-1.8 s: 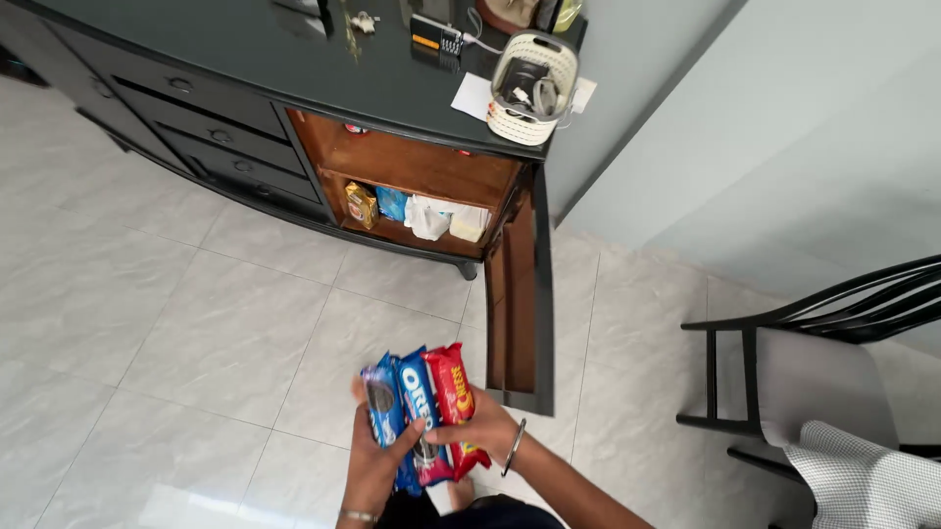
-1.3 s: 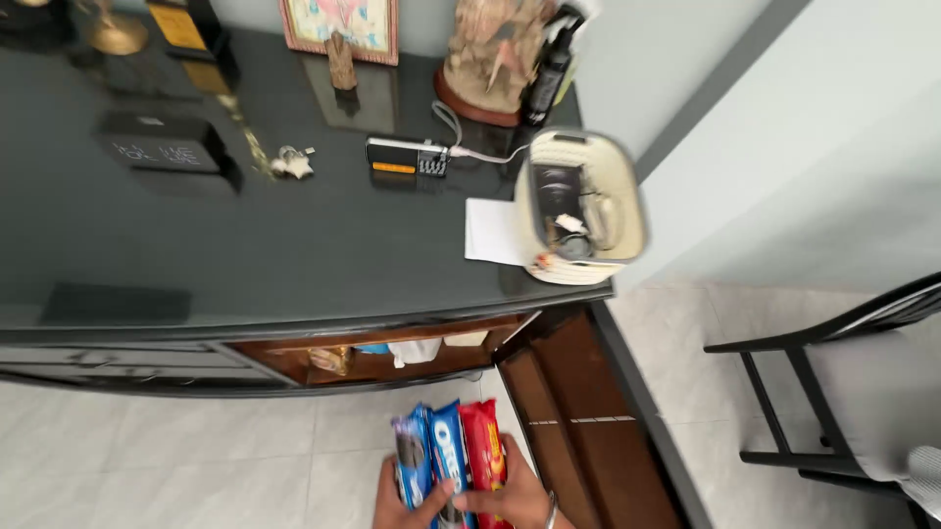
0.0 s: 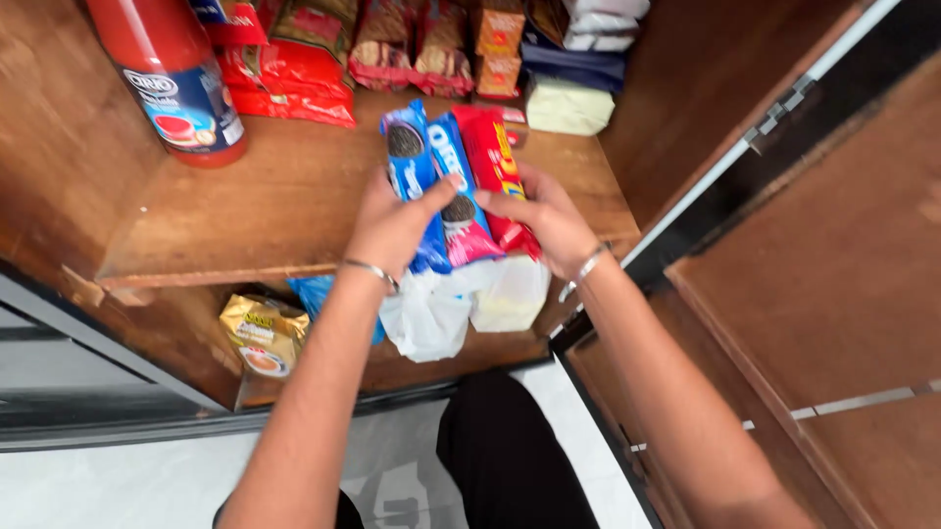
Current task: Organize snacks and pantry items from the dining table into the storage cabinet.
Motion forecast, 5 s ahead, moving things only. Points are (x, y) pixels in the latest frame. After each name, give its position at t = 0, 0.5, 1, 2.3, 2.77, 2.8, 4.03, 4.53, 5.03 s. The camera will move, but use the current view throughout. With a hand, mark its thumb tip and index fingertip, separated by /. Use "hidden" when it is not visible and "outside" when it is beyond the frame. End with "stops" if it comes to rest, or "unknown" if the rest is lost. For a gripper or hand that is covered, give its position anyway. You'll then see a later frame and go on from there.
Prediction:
red cheese biscuit pack: (497, 179) (537, 155) (576, 81) (534, 25) (524, 13) stops
blue and pink Oreo pack: (457, 188) (448, 154) (428, 159) (426, 167) (424, 168) (423, 167) outside hidden hidden
blue Oreo pack: (415, 176) (405, 149) (387, 156) (385, 165) stops
left hand: (454, 181)/(450, 171) (442, 145)/(439, 133) (421, 144)/(416, 135) (418, 154)/(412, 150) (415, 156)/(410, 151) (416, 155)/(411, 150) (412, 148)/(408, 153) stops
right hand: (482, 198)/(472, 176) (529, 152)/(520, 148) (581, 64)/(577, 66) (527, 49)/(570, 16) (549, 38)/(545, 28) (545, 40)/(542, 24) outside unknown

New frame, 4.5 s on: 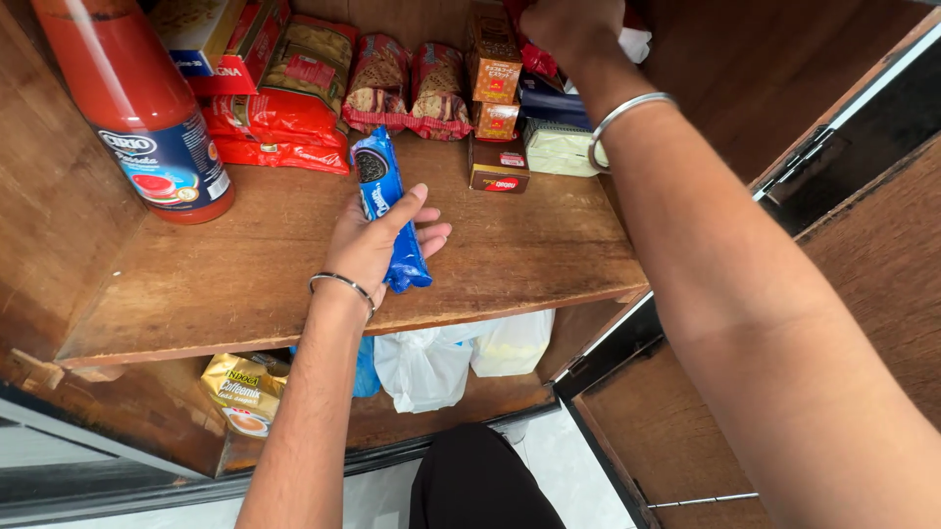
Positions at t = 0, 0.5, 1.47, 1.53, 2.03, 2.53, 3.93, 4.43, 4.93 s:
blue Oreo pack: (387, 207) (386, 207) (553, 45) (596, 25) hidden hidden hidden hidden hidden
left hand: (419, 191)/(413, 196) (417, 190)/(410, 195) (437, 187)/(451, 181) (442, 192)/(458, 191) (465, 229)/(467, 233) (479, 256)/(459, 252) unknown

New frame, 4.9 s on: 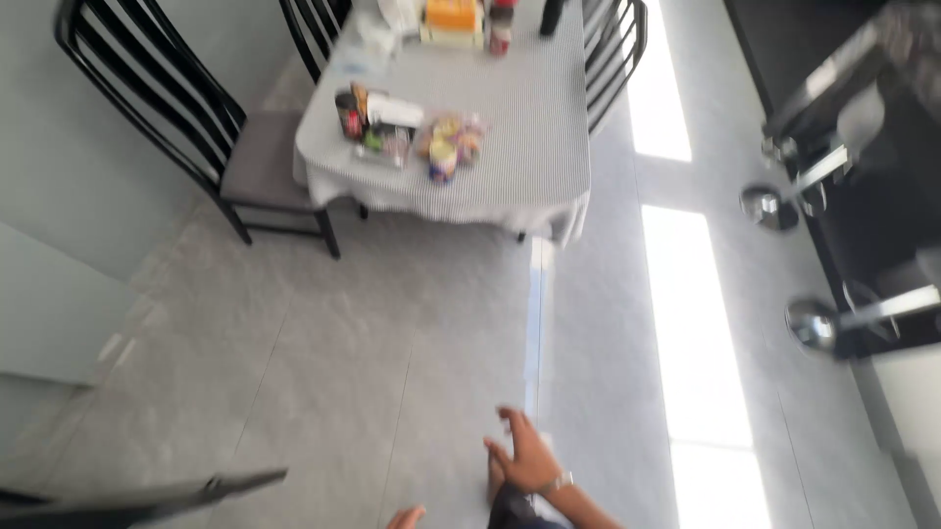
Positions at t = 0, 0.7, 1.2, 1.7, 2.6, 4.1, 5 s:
zip bag of nut packets: (451, 140) (451, 140) (451, 140) (455, 146) (457, 154) (373, 140) outside
left hand: (434, 513)/(426, 489) (457, 338)/(448, 329) (423, 210)/(420, 208) (415, 158)/(407, 158) (395, 165)/(373, 150) (357, 143)/(347, 147) outside
right hand: (488, 434)/(499, 403) (499, 298)/(504, 282) (478, 187)/(487, 176) (468, 159)/(477, 160) (471, 146)/(475, 150) (385, 94)/(382, 103) outside

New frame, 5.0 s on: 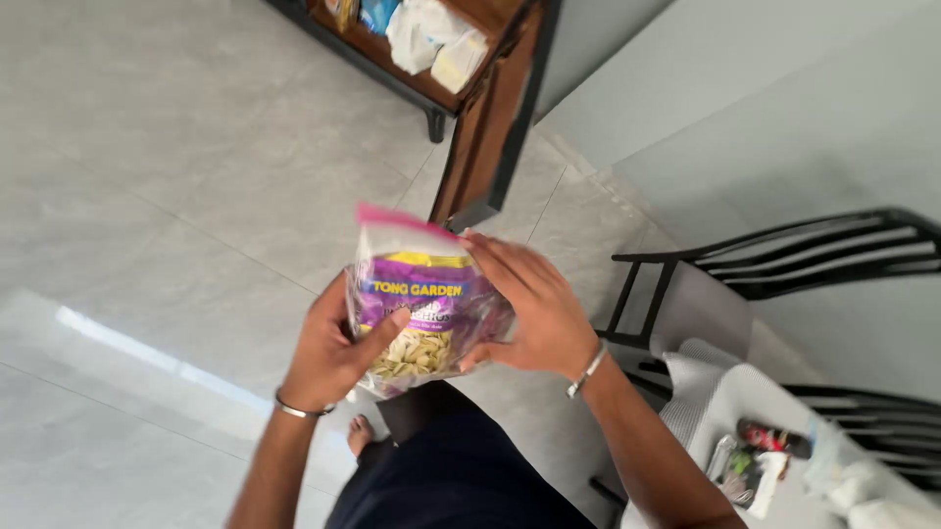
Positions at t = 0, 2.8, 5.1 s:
zip bag of nut packets: (422, 306) outside hidden
left hand: (405, 317)/(399, 279) (392, 151)/(388, 148) unknown
right hand: (457, 370)/(469, 251) outside unknown

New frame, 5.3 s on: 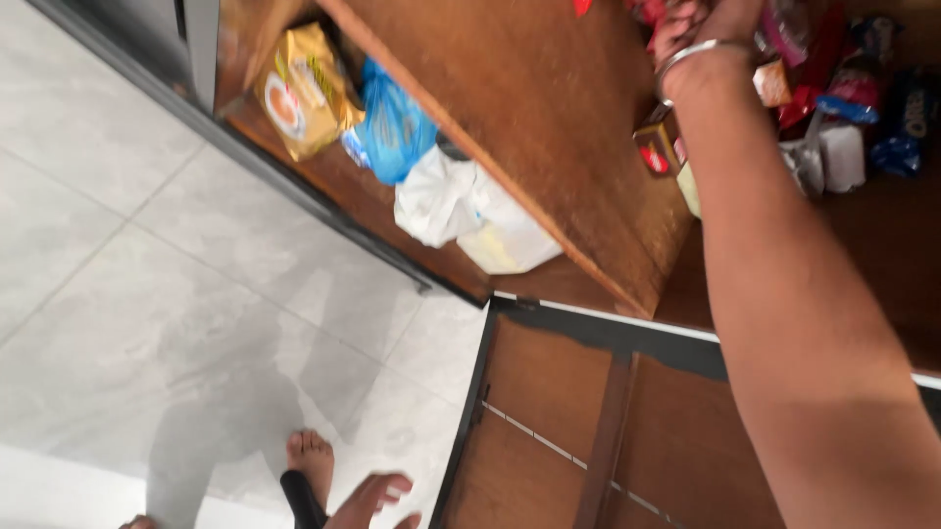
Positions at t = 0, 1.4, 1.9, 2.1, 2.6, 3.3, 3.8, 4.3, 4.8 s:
left hand: (416, 513)/(408, 478) outside outside outside outside outside outside outside outside

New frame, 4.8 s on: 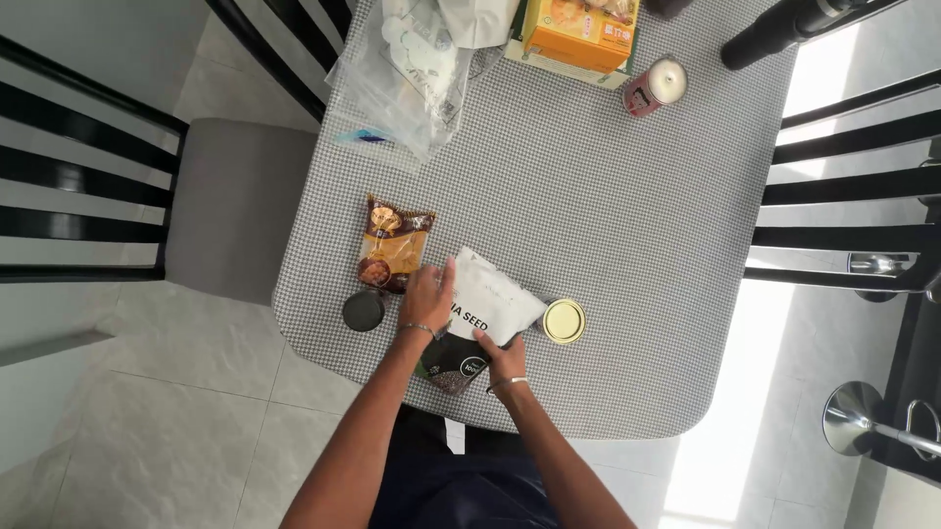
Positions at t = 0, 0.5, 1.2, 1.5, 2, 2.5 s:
white and black chia seed bag: (476, 320) (529, 350) (651, 388) (627, 438) outside outside
brown snack packet: (391, 247) (400, 234) (425, 275) (462, 395) outside outside
left hand: (452, 264)/(431, 266) (417, 247)/(364, 231) (417, 283)/(408, 276) (439, 406)/(433, 394) outside outside
right hand: (479, 332)/(489, 319) (530, 367)/(542, 349) (652, 400)/(653, 374) (638, 445)/(635, 410) outside outside

